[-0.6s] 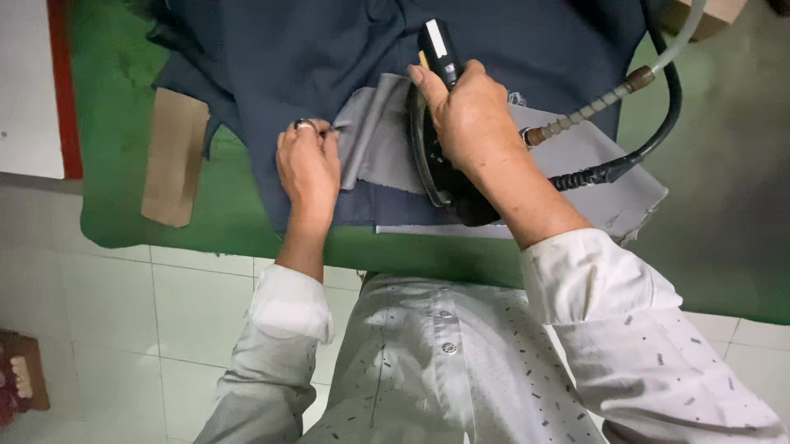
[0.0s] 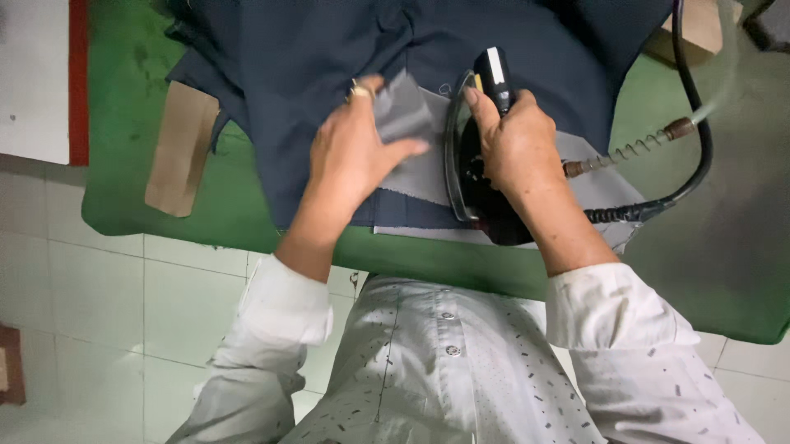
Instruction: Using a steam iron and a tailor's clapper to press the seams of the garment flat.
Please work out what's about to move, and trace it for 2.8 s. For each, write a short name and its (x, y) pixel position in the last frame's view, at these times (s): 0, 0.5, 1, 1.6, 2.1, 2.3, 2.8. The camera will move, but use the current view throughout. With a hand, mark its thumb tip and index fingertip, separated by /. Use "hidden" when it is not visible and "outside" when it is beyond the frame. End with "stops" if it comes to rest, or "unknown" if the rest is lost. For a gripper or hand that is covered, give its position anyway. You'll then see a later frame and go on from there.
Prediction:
black steam iron: (489, 154) (508, 159) (548, 213) (494, 194) (506, 152) (477, 174) (374, 219)
gray pressing cloth: (451, 154) (443, 152) (499, 183) (441, 141) stops
left hand: (412, 151)/(378, 100) (376, 147)/(374, 122) (445, 269)/(463, 267) (351, 115)/(326, 95) (440, 191)/(433, 156) (412, 125)/(423, 109) (356, 108)/(372, 77)
right hand: (472, 97)/(500, 122) (497, 112)/(524, 135) (497, 220)/(533, 205) (460, 181)/(495, 178) (478, 104)/(513, 128) (457, 122)/(488, 151) (331, 195)/(374, 208)

